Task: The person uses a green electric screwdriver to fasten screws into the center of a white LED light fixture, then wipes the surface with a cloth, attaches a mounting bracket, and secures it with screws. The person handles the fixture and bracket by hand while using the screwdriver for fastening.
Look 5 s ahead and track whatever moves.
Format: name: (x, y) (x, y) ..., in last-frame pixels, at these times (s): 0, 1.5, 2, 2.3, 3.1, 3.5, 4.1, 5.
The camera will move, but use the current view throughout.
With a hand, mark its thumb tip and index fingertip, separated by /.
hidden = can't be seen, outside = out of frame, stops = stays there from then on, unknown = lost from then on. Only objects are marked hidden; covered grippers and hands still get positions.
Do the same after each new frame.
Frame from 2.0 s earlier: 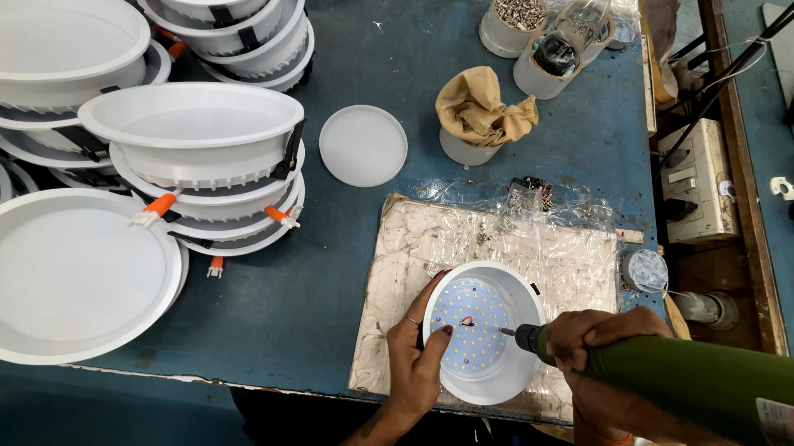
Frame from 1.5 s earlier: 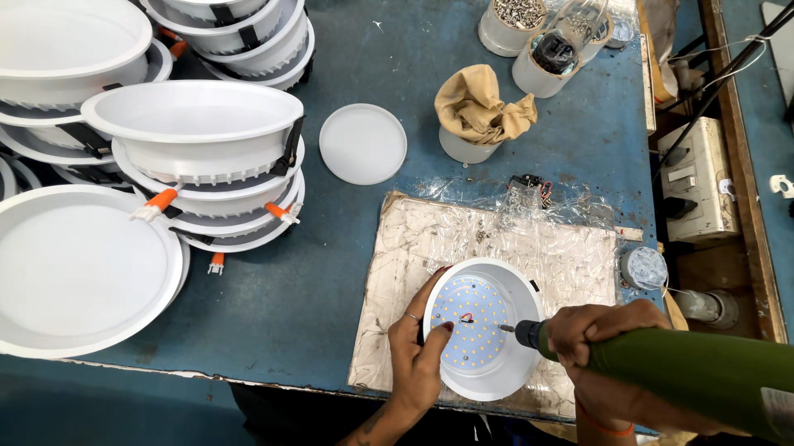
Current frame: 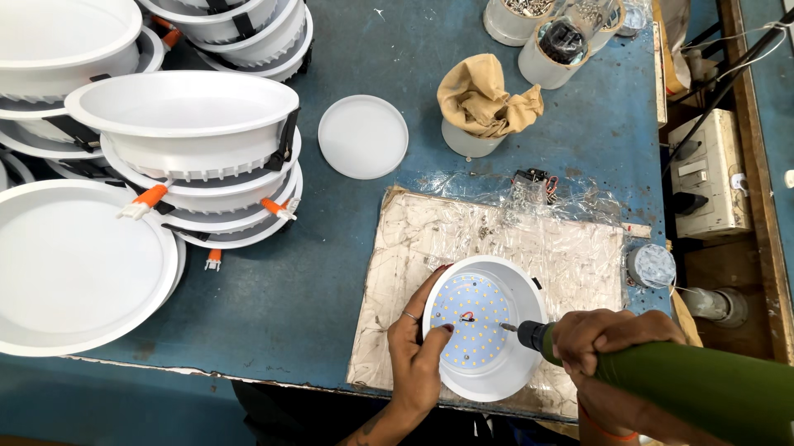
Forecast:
green electric screwdriver: (680, 378) (682, 373) (687, 379) (688, 376) (691, 381) (711, 351) (676, 364) outside
white round light fixture with exposed LED board: (485, 328) (466, 346) (470, 351) (471, 356) (481, 364) outside (476, 338) outside
left hand: (444, 331)/(444, 272) (436, 311)/(451, 258) (438, 312)/(451, 259) (435, 311)/(450, 259) (435, 315)/(449, 261) (431, 314)/(444, 262) (431, 310)/(445, 258) (430, 319)/(439, 272)
right hand: (660, 377)/(613, 342) (686, 409)/(598, 335) (672, 402)/(598, 338) (630, 389)/(592, 339) (707, 437)/(593, 338) (741, 420)/(599, 324) (696, 409)/(575, 324) outside/(690, 359)

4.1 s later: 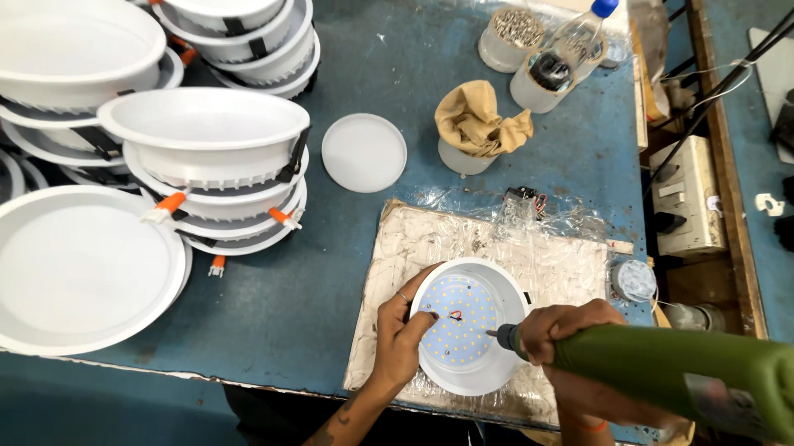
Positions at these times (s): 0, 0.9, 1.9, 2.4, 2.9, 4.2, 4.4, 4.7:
green electric screwdriver: (658, 368) outside outside (791, 429) (782, 401) (777, 330) (789, 349) outside
white round light fixture with exposed LED board: (469, 326) outside outside stops
left hand: (430, 319)/(443, 270) (429, 329)/(436, 284) (372, 280)/(381, 256) (381, 291)/(387, 281) (438, 269)/(437, 256) (438, 297)/(442, 280) (471, 335)/(473, 327) (474, 317)/(470, 331)
right hand: (676, 409)/(565, 332) outside/(667, 360) outside/(730, 362) outside/(721, 377) outside/(704, 364) outside/(684, 311) outside/(685, 325) outside/(690, 342)

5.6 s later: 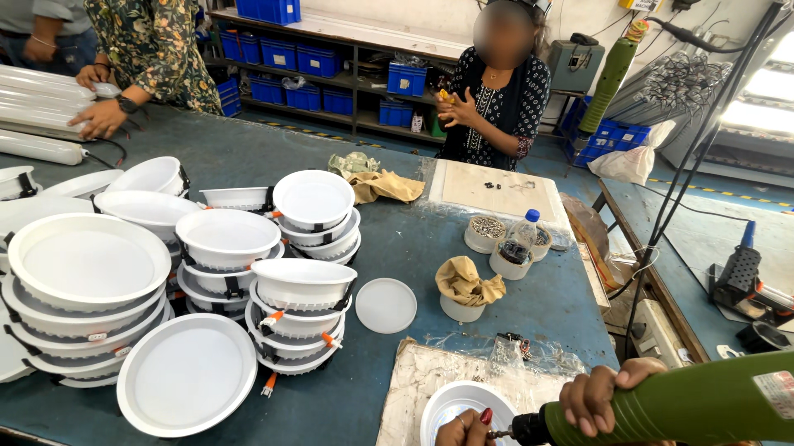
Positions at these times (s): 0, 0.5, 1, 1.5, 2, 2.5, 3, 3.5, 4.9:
green electric screwdriver: (670, 403) (682, 410) (675, 401) (692, 395) (682, 387) (713, 384) (698, 383) (626, 381) (595, 366)
white round light fixture with exposed LED board: (469, 419) (469, 419) (469, 419) (469, 419) (487, 407) (496, 432) (494, 432) (502, 422) (494, 406)
left hand: (485, 413)/(486, 432) (489, 414)/(491, 436) (493, 412)/(501, 435) outside/(422, 405) outside outside outside outside outside
right hand: (675, 427)/(623, 378) (686, 400)/(624, 382) (763, 437)/(629, 392) (783, 438)/(652, 388) (757, 433)/(632, 382) (793, 428)/(655, 386) (778, 432)/(641, 389) (656, 406)/(577, 373) (627, 387)/(552, 372)

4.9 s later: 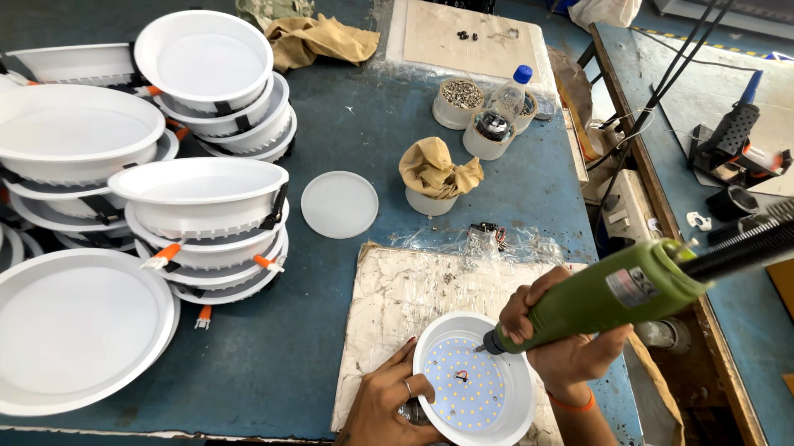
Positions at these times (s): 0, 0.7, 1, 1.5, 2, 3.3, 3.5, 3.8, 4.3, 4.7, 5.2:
green electric screwdriver: (593, 300) (591, 294) (597, 299) (591, 294) (591, 294) (583, 300) (582, 311) (577, 307) (599, 309) (700, 297) (689, 336)
white round light fixture with exposed LED board: (473, 379) (473, 366) (473, 367) (472, 370) (472, 370) (474, 371) (475, 372) (474, 371) (471, 375) (467, 378) (481, 394)
left hand: (447, 421)/(426, 399) (445, 409)/(425, 392) (447, 411)/(428, 392) (453, 416)/(429, 395) (452, 417)/(430, 395) (456, 423)/(434, 392) (457, 422)/(434, 392) (457, 423)/(434, 392) (449, 420)/(430, 392) (434, 421)/(422, 395) (446, 350)/(442, 305)
right hand: (635, 331)/(536, 303) (625, 327)/(529, 301) (632, 333)/(531, 307) (630, 328)/(530, 305) (630, 325)/(531, 304) (616, 341)/(527, 304) (614, 350)/(523, 306) (608, 346)/(519, 307) (638, 351)/(542, 308) (773, 349)/(650, 283) (745, 378)/(618, 324)

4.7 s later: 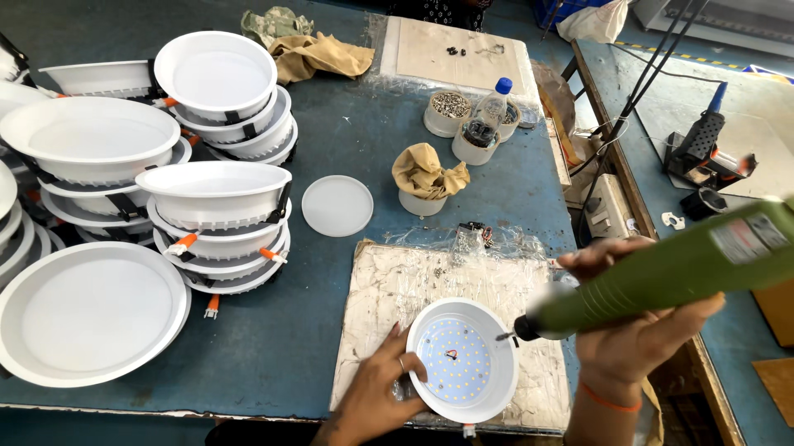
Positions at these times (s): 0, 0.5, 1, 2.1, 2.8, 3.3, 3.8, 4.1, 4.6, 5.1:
green electric screwdriver: (664, 273) (655, 307) (656, 301) (593, 302) (584, 295) (600, 302) (597, 293) (612, 307) (581, 296) (592, 298)
white round light fixture with exposed LED board: (462, 359) (475, 374) (458, 359) (460, 343) stops
left hand: (430, 399)/(420, 376) (443, 334)/(439, 294) (420, 301)/(410, 268) (418, 328)/(428, 279) (424, 332)/(421, 280) (424, 330)/(427, 284) (428, 333)/(429, 290) (428, 333)/(431, 292) stops
right hand: (723, 314)/(622, 264) (699, 339)/(595, 301) (715, 344)/(604, 296) (630, 329)/(551, 294) (613, 313)/(537, 298) (630, 332)/(551, 301) (626, 319)/(547, 291) (636, 334)/(555, 298) (624, 323)/(533, 297) (626, 327)/(540, 303)

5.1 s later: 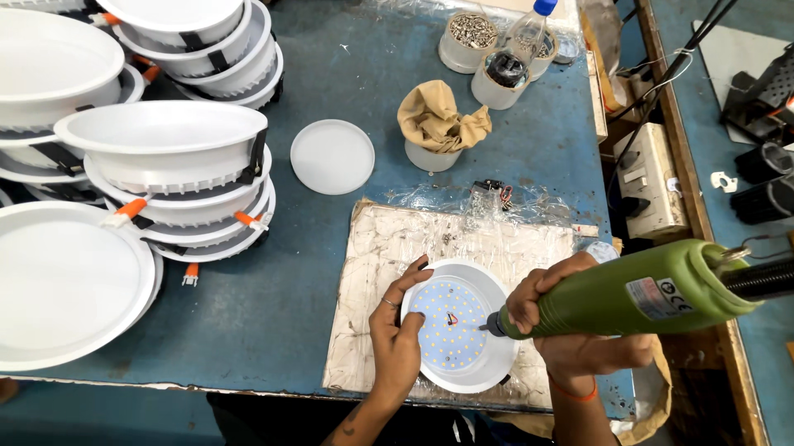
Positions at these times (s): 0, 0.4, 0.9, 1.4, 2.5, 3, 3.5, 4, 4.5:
green electric screwdriver: (615, 295) (605, 291) (620, 304) (656, 327) (612, 294) (601, 283) (604, 287) (690, 297) (783, 342)
white round light fixture with exposed LED board: (459, 325) (456, 322) (458, 322) (458, 327) (455, 324) (457, 323) (456, 321) (460, 335) (370, 294)
left hand: (417, 319)/(430, 277) (415, 316)/(427, 274) (416, 316)/(428, 275) (416, 319)/(425, 277) (413, 320)/(423, 279) (415, 318)/(426, 278) (413, 318)/(424, 277) (416, 326)/(410, 272) (331, 300)/(305, 260)
right hand: (656, 335)/(550, 293) (639, 327)/(549, 283) (664, 351)/(559, 295) (697, 364)/(579, 311) (651, 329)/(552, 287) (640, 309)/(540, 280) (634, 323)/(539, 284) (728, 344)/(609, 295) (682, 357)/(723, 319)

